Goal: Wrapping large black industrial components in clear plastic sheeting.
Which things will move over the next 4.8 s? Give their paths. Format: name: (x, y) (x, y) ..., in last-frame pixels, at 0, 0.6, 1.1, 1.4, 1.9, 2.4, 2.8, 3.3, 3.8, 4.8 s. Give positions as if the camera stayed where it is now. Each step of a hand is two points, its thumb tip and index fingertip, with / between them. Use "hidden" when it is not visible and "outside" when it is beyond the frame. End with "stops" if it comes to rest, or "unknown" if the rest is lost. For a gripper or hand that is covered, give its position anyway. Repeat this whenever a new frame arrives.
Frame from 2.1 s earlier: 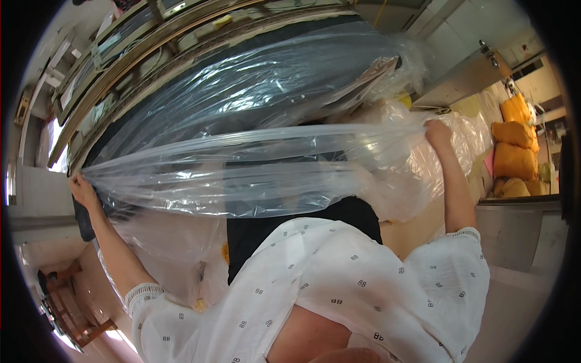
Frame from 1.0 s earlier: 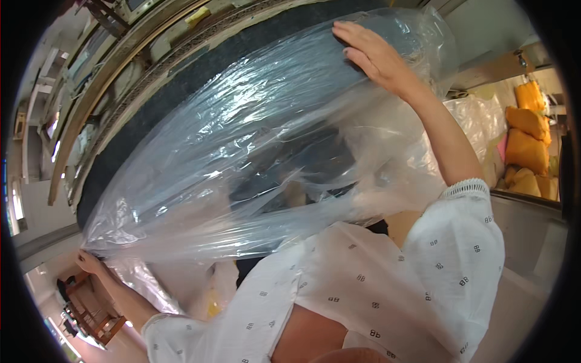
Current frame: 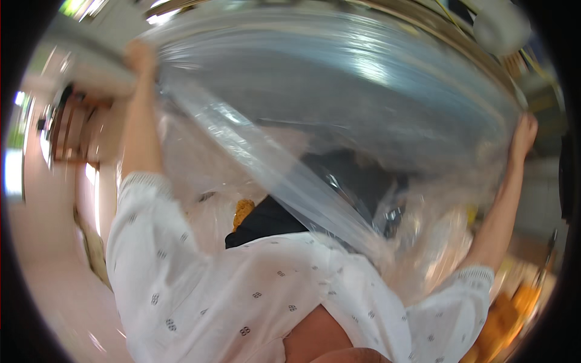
large clear plastic sheet: (318, 132) (336, 111) (335, 98) (335, 95) (304, 116) (296, 123) (286, 123) (307, 132) (334, 134) (352, 107)
left hand: (152, 41)/(151, 40) (197, 19)/(194, 20) (193, 23)/(187, 26) (185, 23)/(182, 30) (172, 51)/(169, 52) (180, 80)/(168, 79) (174, 75)/(169, 72) (177, 59)/(173, 57) (139, 46)/(141, 44) (261, 10)/(254, 11)
right hand: (529, 126)/(528, 124) (511, 123)/(511, 124) (516, 125)/(515, 132) (516, 125)/(515, 129) (499, 142)/(508, 132) (505, 152)/(512, 140) (457, 121)/(461, 103) (441, 108)/(440, 94) (438, 90)/(440, 88) (489, 100)/(490, 102)

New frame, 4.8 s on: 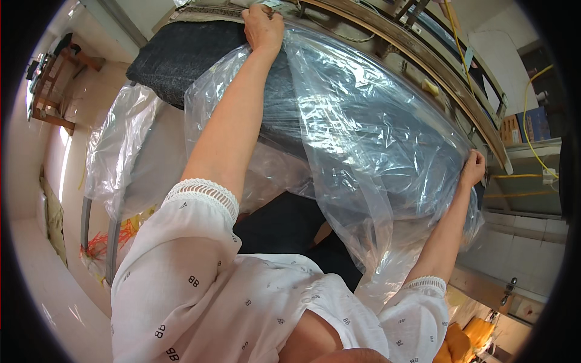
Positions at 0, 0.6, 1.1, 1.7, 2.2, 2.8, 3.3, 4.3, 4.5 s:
large clear plastic sheet: (345, 136) (353, 142) (356, 182) (380, 216) (343, 202) (351, 193) (344, 154) (341, 151) (332, 161)
left hand: (280, 14)/(272, 13) (260, 8)/(247, 13) (154, 17)/(146, 17) (328, 96)/(319, 95) (144, 75)/(141, 73) (144, 105)/(146, 102) (250, 12)/(246, 16) (241, 12)/(235, 11) (272, 46)/(265, 39)
right hand: (473, 150)/(473, 152) (483, 155)/(475, 163) (452, 214)/(466, 206) (456, 221)/(470, 216) (431, 201)/(445, 184) (465, 156)/(462, 155) (472, 152)/(473, 152) (463, 159)/(464, 163) (480, 191)/(481, 192)

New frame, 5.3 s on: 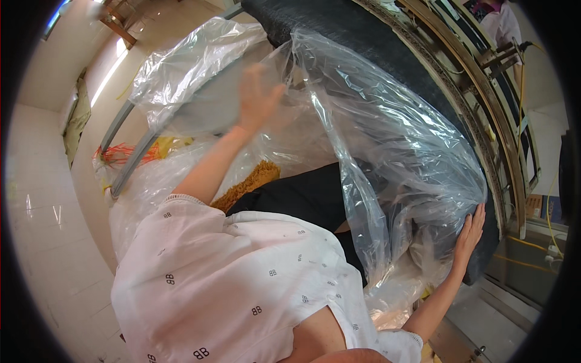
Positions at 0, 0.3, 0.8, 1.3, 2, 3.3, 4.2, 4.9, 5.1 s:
large clear plastic sheet: (377, 150) (366, 142) (361, 131) (418, 168) (438, 219) (380, 177) (347, 197) (353, 210) (377, 247)
left hand: (288, 91)/(278, 71) (264, 88)/(262, 80) (220, 92)/(222, 96) (399, 254)/(407, 253) (457, 209)/(470, 214) unknown
right hand: (471, 217)/(481, 204) (469, 186)/(474, 177) (378, 184)/(378, 181) (496, 230)/(498, 209) (436, 227)/(436, 217) (403, 263)/(408, 257) (291, 336)/(295, 331) (321, 345)/(320, 342) outside

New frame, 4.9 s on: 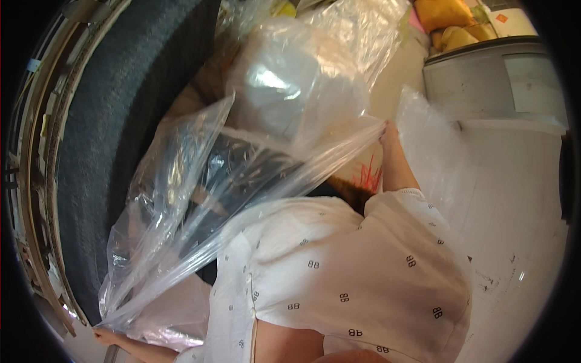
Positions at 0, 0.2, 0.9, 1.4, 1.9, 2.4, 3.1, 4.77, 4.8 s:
large clear plastic sheet: (200, 200) (206, 197) (159, 151) (137, 138) (138, 175) (133, 249) (134, 285) (149, 189) (149, 187)
left hand: (90, 326)/(93, 328) (91, 324)/(94, 325) (121, 346)/(123, 350) (111, 338)/(113, 342) (105, 334)/(107, 335) (89, 320)/(89, 317) (91, 324)/(94, 324) (102, 330)/(103, 331) (102, 331)/(103, 333)
right hand: (386, 114)/(383, 115) (407, 4)/(402, 4) outside unknown

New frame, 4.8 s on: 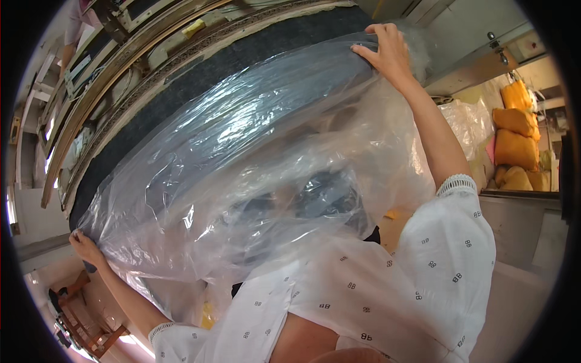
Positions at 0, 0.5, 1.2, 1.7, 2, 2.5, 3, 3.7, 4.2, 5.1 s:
large clear plastic sheet: (259, 163) (262, 168) (210, 164) (206, 156) (199, 153) (190, 156) (181, 179) (201, 181) (254, 191) (323, 137)
left hand: (76, 228)/(74, 229) (71, 264)/(72, 260) (71, 195)/(73, 196) (69, 182)/(70, 186) (67, 192)/(69, 194) (65, 198)/(68, 196) (66, 234)/(71, 228) (48, 253)/(50, 257) (267, 94)/(258, 85) (79, 225)/(80, 230)
right hand: (364, 41)/(376, 32) (350, 44)/(356, 44) (350, 1)/outside outside outside outside (382, 18)/(388, 26) (311, 46)/(318, 51) (337, 103)/(347, 101) (476, 14)/(479, 11)

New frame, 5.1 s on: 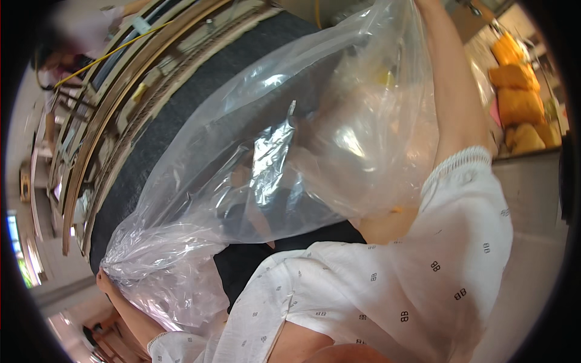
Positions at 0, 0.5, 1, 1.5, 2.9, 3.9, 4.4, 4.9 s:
large clear plastic sheet: (268, 159) (256, 166) (204, 200) (214, 188) (223, 236) (220, 196) (213, 201) (209, 223)
left hand: (100, 269)/(102, 273) (103, 282)/(106, 286) (96, 251)/(97, 253) (87, 257)/(90, 256) (88, 254)/(91, 255) (98, 270)/(101, 273) (99, 273)/(101, 276) (77, 304)/(78, 304)
right hand: outside (303, 30)/(306, 10) (330, 14)/(332, 11) (212, 238)/(210, 239) (414, 120)/(403, 115) (300, 46)/(314, 27) (291, 65)/(293, 70) (285, 89)/(290, 90)

